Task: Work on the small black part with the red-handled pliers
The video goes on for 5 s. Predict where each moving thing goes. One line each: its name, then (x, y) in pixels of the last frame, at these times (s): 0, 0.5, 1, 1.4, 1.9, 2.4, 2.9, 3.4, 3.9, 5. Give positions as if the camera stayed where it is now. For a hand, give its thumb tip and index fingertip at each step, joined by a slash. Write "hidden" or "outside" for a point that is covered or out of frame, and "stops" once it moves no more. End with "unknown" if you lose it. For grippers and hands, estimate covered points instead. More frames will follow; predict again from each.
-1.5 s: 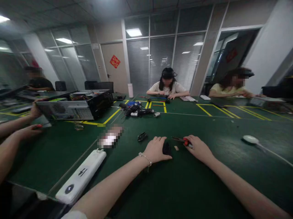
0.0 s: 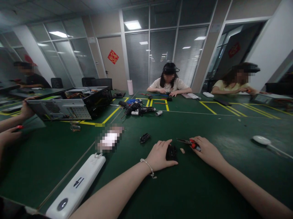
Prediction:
red-handled pliers: (191, 144) (191, 143) (191, 144) (191, 144) (187, 149) stops
right hand: (193, 147)/(190, 140) (193, 147)/(190, 140) (193, 147)/(190, 140) (195, 148)/(191, 141) (190, 153)/(185, 143) (188, 153)/(185, 146) (189, 153)/(187, 146) (189, 153)/(187, 146) (190, 152)/(187, 146) (191, 151)/(186, 146)

